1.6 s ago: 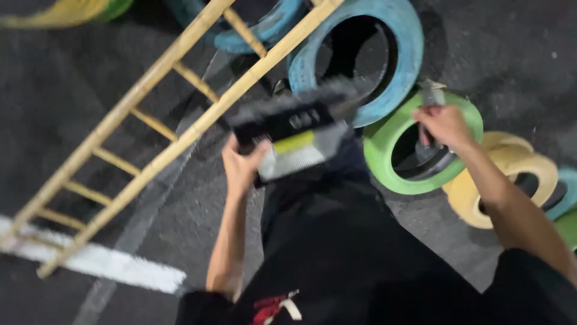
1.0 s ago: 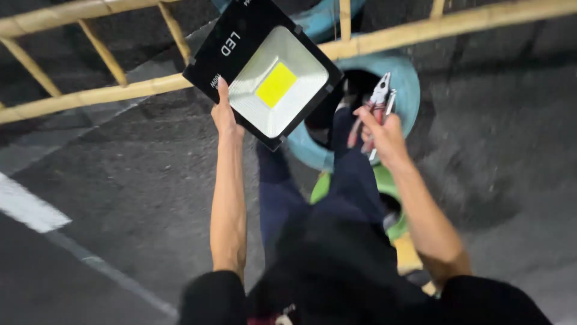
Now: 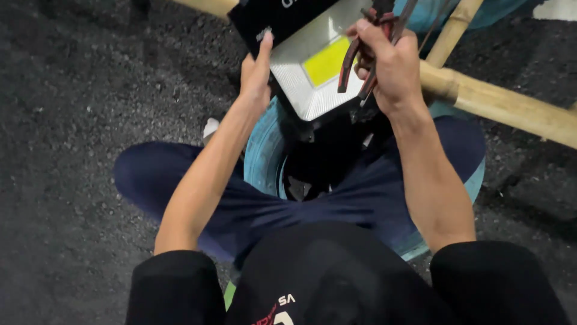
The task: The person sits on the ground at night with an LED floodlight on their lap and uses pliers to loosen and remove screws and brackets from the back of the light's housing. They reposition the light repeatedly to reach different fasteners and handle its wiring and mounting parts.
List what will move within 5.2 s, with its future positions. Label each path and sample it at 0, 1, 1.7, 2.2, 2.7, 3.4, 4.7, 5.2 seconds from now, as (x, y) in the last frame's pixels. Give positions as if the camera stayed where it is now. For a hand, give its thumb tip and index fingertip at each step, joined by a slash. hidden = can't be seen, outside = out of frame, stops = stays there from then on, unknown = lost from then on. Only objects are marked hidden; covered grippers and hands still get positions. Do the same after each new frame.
black LED floodlight: (317, 50) (320, 49) (320, 49) (320, 49) (320, 49) (333, 75) (345, 85) (324, 140)
red-handled pliers: (370, 41) (174, 61) (79, 10) (194, 41) (229, 83) (242, 178) (229, 202) (267, 200)
bent metal hex keys: (397, 32) (163, 161) (244, 90) (206, 99) stops
left hand: (267, 36)/(275, 38) (183, 72)/(193, 73) (99, 32)/(101, 17) (159, 45)/(168, 49) (223, 69)/(227, 86) (232, 196)/(254, 163) (216, 220)/(255, 195) (252, 210)/(291, 196)
right hand: (365, 22)/(352, 35) (169, 63)/(166, 76) (229, 66)/(236, 68) (209, 24)/(210, 32) (235, 75)/(227, 78) (361, 82)/(362, 79) (352, 71)/(369, 48) (336, 182)/(355, 158)

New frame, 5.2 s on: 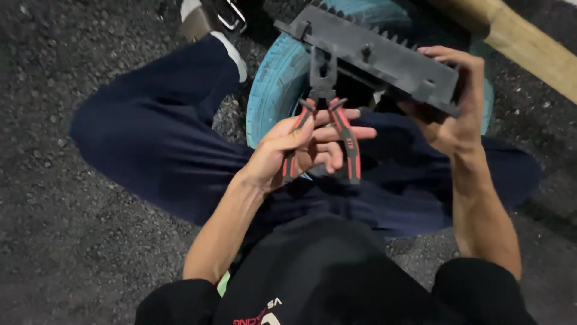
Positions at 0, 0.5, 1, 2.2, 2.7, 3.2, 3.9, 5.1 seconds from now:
black LED floodlight: (374, 59) (365, 78) (364, 92) (377, 95) (377, 98) (386, 95) (402, 69) (418, 59)
red-handled pliers: (323, 108) (346, 117) (350, 119) (356, 137) (351, 144) (342, 137) (349, 87) (356, 69)
left hand: (307, 115)/(352, 109) (332, 138)/(374, 147) (329, 136)/(384, 147) (357, 155)/(367, 167) (349, 158)/(364, 173) (348, 155)/(325, 174) (313, 128)/(317, 60) (323, 100)/(338, 34)
right hand: (398, 104)/(440, 64) (411, 127)/(437, 69) (405, 118)/(431, 82) (416, 131)/(429, 84) (421, 129)/(425, 94) (424, 121)/(425, 80) (438, 86)/(448, 52) (458, 68)/(460, 31)

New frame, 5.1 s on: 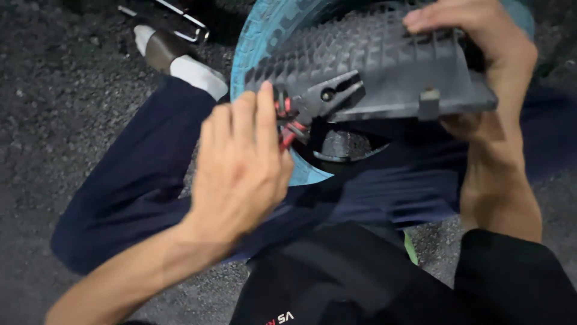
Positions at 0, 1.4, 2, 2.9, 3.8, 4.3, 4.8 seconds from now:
black LED floodlight: (379, 68) (329, 91) (324, 88) (337, 83) (362, 74) (420, 29) outside
red-handled pliers: (302, 108) (255, 104) (195, 55) (225, 27) (255, 34) (356, 6) hidden
left hand: (278, 148)/(263, 83) (216, 122)/(200, 85) (250, 65)/(223, 41) (272, 52)/(263, 53) (294, 110)/(288, 83) (371, 78)/(359, 28) (405, 24)/outside
right hand: (419, 94)/(422, 25) (370, 126)/(388, 66) (355, 116)/(387, 60) (350, 118)/(379, 57) (392, 108)/(410, 33) outside (478, 14)/outside

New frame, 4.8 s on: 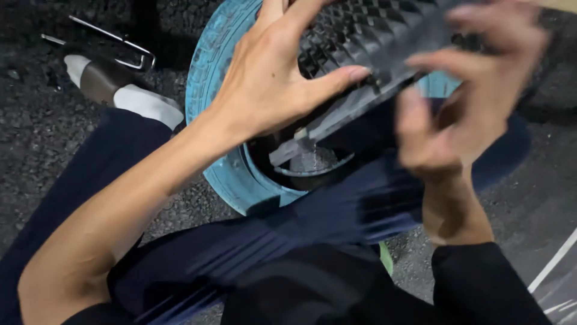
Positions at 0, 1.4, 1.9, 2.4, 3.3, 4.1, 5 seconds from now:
black LED floodlight: (365, 59) (361, 64) (391, 65) (379, 69) (394, 66) (392, 75) (387, 69)
red-handled pliers: hidden (294, 6) (343, 70) (338, 66) (344, 76) (342, 85) (343, 90)
left hand: (351, 81)/outside (284, 62)/outside (306, 94)/(354, 58) (283, 68)/(358, 50) (325, 98)/(371, 61) (309, 110)/(370, 73) (305, 102)/(349, 39)
right hand: (413, 72)/(432, 36) (411, 63)/(400, 68) (417, 94)/(433, 61) (390, 120)/(410, 81) (397, 105)/(409, 87) (405, 74)/(413, 56) (387, 98)/(410, 80)

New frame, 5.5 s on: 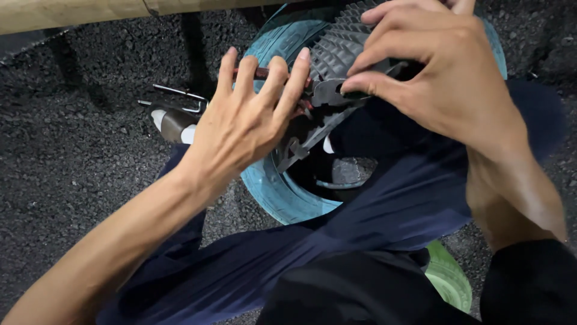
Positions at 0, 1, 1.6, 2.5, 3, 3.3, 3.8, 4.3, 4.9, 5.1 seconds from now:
black LED floodlight: (338, 72) (343, 66) (332, 89) (332, 77) (321, 76) (330, 78) (334, 80) (333, 80) (334, 78) (323, 82)
red-handled pliers: (308, 93) (313, 100) (327, 127) (313, 118) (312, 114) (308, 106) (295, 98) (295, 95) (298, 100) (299, 103)
left hand: (290, 104)/(305, 50) (298, 117)/(296, 58) (319, 140)/(307, 85) (291, 127)/(294, 88) (290, 123)/(286, 82) (297, 126)/(283, 96) (284, 122)/(284, 79) (290, 119)/(288, 87) (287, 128)/(288, 70) (284, 117)/(282, 59)
right hand: (352, 87)/(365, 74) (348, 95)/(359, 79) (355, 119)/(339, 85) (364, 114)/(352, 94) (355, 96)/(348, 78) (361, 55)/(354, 45) (370, 4)/(351, 28) (365, 4)/(350, 30) (367, 8)/(359, 31) (342, 49)/(345, 45)

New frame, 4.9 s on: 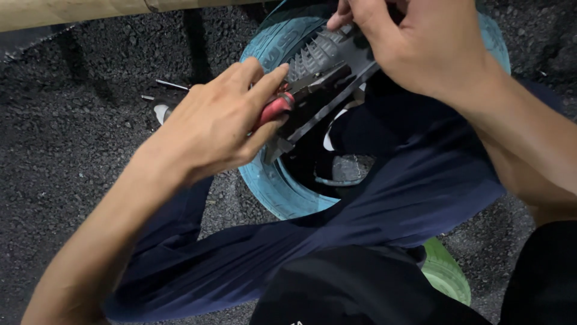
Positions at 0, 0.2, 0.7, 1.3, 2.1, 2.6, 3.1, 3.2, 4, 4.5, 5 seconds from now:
black LED floodlight: (325, 72) (313, 77) (315, 95) (297, 96) (286, 90) (289, 87) (301, 87) (300, 86) (300, 83) stops
red-handled pliers: (290, 95) (290, 98) (293, 80) (300, 60) (299, 55) (300, 55) (292, 63) (288, 63) (280, 77) (284, 88) (284, 88)
left hand: (279, 122)/(281, 64) (276, 112)/(273, 53) (272, 84)/(289, 39) (264, 60)/(284, 19) (283, 37)/(293, 13) (280, 36)/(282, 17) (283, 63)/outside (274, 61)/outside (246, 96)/(245, 26) (249, 102)/(245, 71) (254, 119)/(246, 78)
right hand: (356, 1)/(350, 25) (332, 43)/(335, 39) (344, 99)/(342, 75) (338, 75)/(327, 55) (324, 65)/(319, 51) (326, 62)/(319, 51) (329, 73)/(322, 60) (329, 73)/(320, 60) (320, 61)/(312, 42) (316, 70)/(311, 51) (317, 69)/(313, 51)

